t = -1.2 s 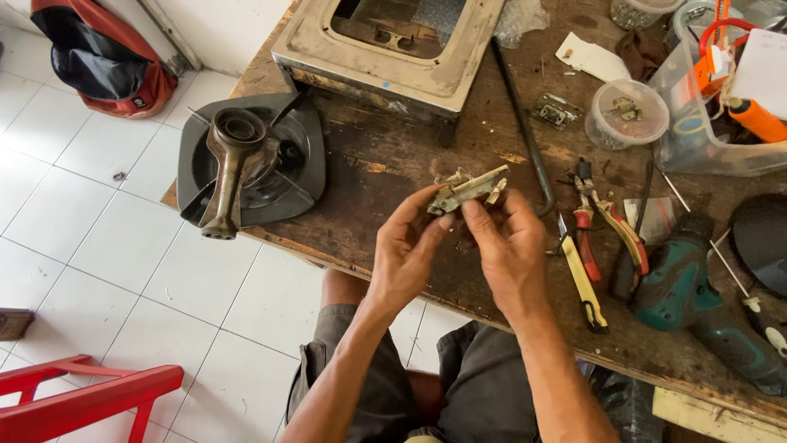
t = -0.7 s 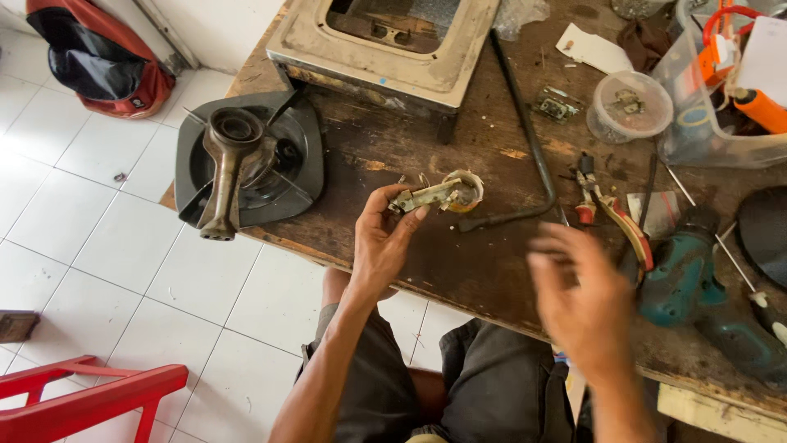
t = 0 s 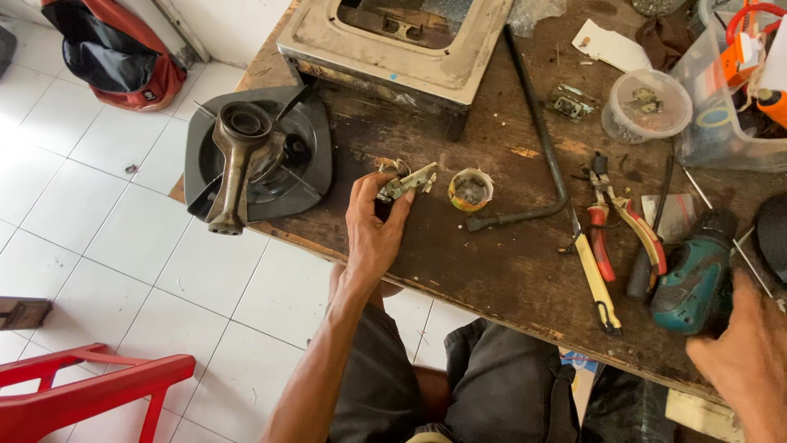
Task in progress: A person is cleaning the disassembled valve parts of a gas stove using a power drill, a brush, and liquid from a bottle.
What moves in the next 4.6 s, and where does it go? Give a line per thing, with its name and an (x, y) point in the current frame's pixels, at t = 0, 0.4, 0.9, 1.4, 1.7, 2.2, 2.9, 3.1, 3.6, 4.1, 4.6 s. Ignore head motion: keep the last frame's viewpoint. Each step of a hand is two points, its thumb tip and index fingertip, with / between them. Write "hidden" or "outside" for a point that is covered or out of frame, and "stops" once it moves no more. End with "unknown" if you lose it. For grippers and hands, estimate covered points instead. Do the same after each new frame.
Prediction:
teal cordless power drill: (696, 283) (734, 284) (615, 324) (500, 295) (497, 293) (499, 287) (510, 282) (510, 283) (583, 301) (649, 251) (653, 230)
left hand: (410, 201)/(398, 186) (414, 209)/(407, 188) (414, 215)/(406, 195) (407, 219)/(405, 195) (405, 219)/(404, 195) (404, 220)/(405, 194) (408, 218)/(406, 193) (405, 219)/(406, 192) (411, 208)/(405, 184) stops
right hand: (694, 335)/(734, 274) (710, 333)/(734, 319) (575, 350)/(578, 318) (471, 321)/(482, 279) (469, 323)/(480, 280) (473, 320)/(472, 302) (476, 321)/(476, 303) (481, 318)/(475, 304) (543, 326)/(544, 304) (652, 308)/(684, 226) (648, 288)/(677, 196)

